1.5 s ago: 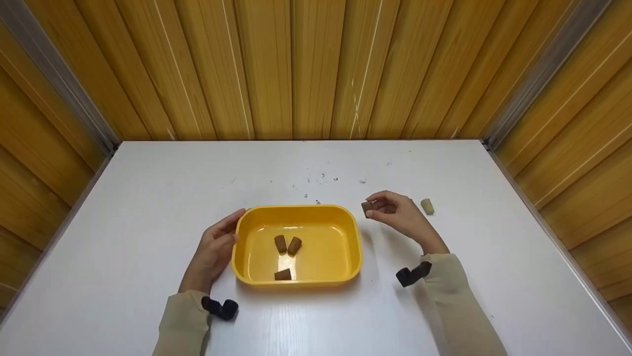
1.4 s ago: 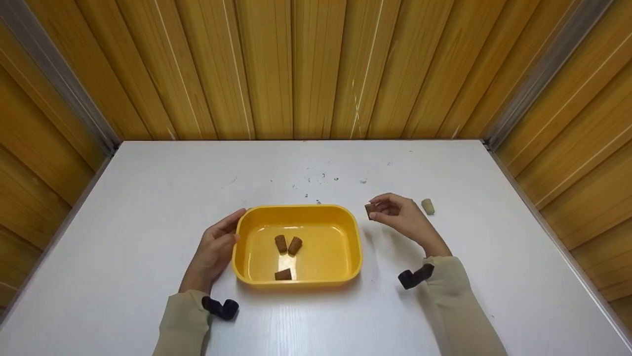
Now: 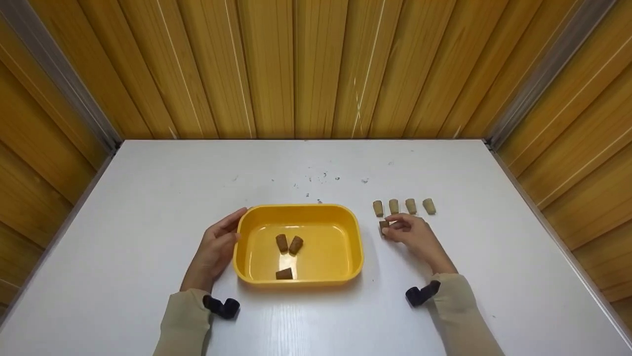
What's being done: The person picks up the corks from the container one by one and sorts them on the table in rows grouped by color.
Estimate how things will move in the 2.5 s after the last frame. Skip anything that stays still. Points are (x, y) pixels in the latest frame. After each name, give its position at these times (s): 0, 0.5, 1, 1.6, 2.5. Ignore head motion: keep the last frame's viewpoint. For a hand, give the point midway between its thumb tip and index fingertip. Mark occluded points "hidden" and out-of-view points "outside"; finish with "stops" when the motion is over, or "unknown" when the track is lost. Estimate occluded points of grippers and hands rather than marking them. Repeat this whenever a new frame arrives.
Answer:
right hand: (390, 229) (390, 227) (391, 226) (391, 225) (386, 208)

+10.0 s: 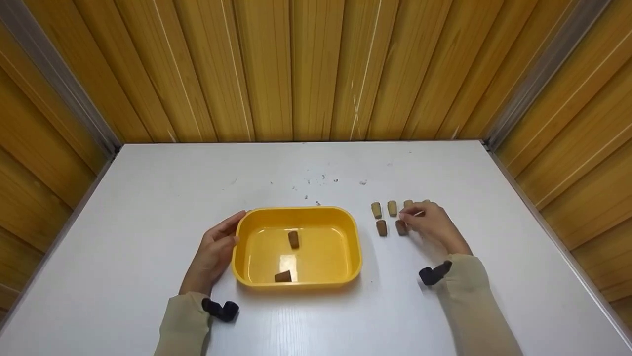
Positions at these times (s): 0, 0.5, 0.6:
right hand: (406, 219) (398, 206) (394, 204)

